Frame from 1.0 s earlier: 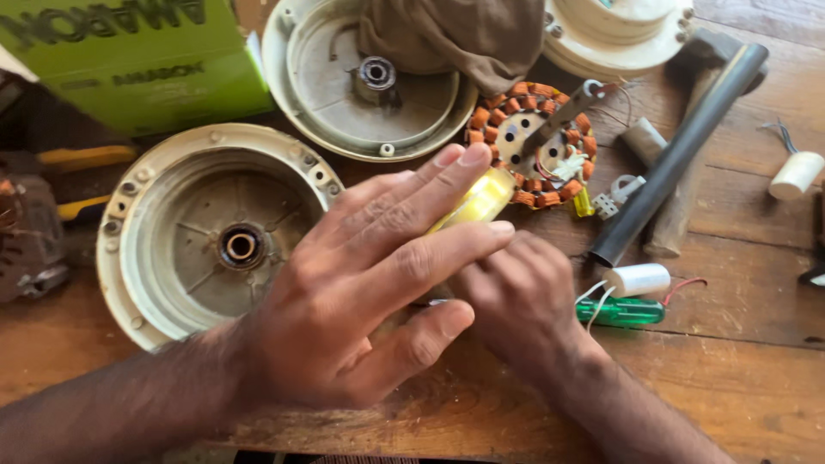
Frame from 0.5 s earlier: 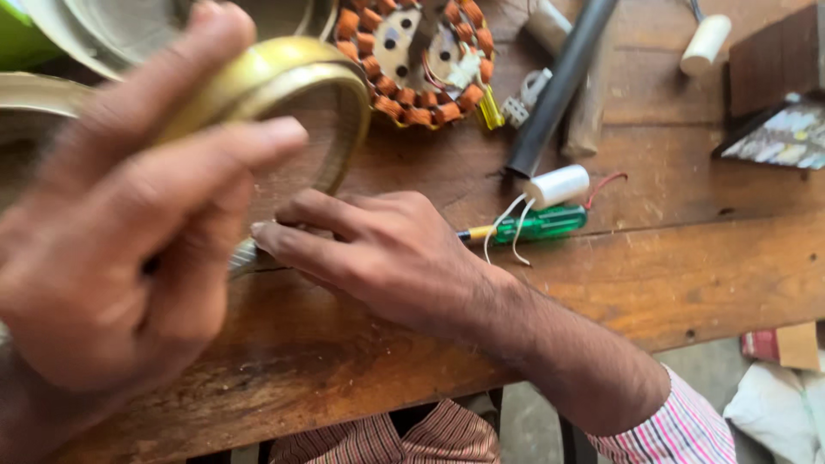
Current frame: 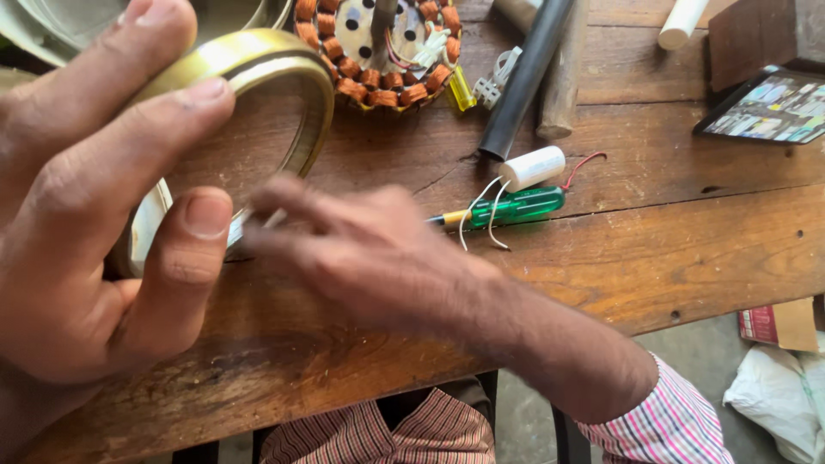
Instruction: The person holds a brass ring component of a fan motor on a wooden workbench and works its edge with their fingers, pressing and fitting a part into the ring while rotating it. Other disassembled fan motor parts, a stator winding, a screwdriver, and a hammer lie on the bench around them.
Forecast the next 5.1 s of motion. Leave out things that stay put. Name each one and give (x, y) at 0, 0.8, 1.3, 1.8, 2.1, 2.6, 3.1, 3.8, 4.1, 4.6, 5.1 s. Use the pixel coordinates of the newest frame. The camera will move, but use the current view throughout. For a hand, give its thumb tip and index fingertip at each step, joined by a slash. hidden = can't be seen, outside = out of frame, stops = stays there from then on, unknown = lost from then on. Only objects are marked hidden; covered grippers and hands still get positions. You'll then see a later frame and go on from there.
brass-colored metal rotor ring: (222, 150) (236, 174) (236, 172) (227, 164) (230, 170) (229, 169) (228, 168) (226, 165) (226, 166) (191, 136) (191, 135)
left hand: (195, 191)/(187, 95) (220, 213)/(222, 132) (226, 201)/(234, 125) (228, 199)/(223, 118) (235, 204)/(236, 127) (238, 208)/(234, 128) (244, 193)/(229, 126) (234, 205)/(227, 123) (241, 195)/(229, 121) (224, 180)/(189, 62) (228, 189)/(180, 62)
right hand: (289, 254)/(247, 224) (288, 248)/(254, 209) (288, 243)/(252, 208) (296, 253)/(272, 223) (286, 234)/(252, 196) (288, 245)/(259, 202) (290, 240)/(260, 201) (295, 216)/(280, 183) (288, 212)/(278, 172) (326, 119)/(356, 36) (275, 47)/outside

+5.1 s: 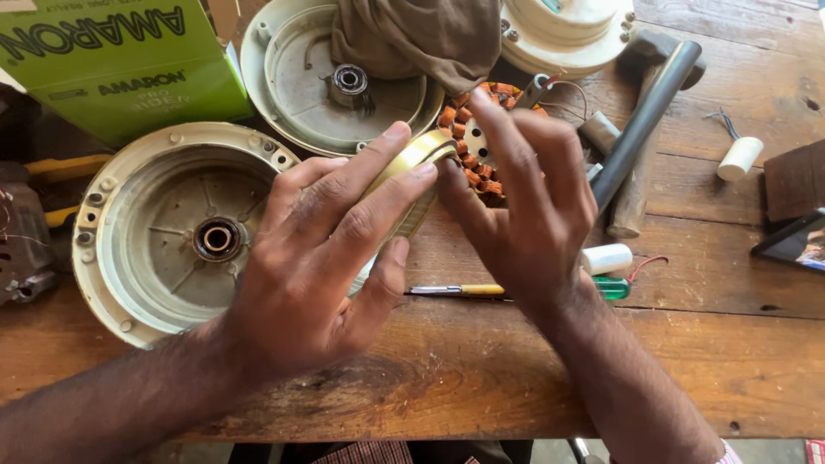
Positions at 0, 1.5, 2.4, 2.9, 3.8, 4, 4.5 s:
brass-colored metal rotor ring: (389, 206) (386, 216) (405, 220) (387, 214) (386, 214) (389, 219) (393, 224)
left hand: (402, 245)/(419, 169) (395, 245)/(402, 178) (395, 247)/(420, 201) (391, 249)/(393, 178) (398, 246)/(412, 185) (395, 243)/(407, 188) (397, 253)/(408, 199)
right hand: (443, 155)/(480, 97) (436, 192)/(471, 163) (434, 187)/(444, 143) (427, 189)/(442, 130) (436, 183)/(444, 126) (432, 188)/(440, 135) (432, 187)/(437, 131)

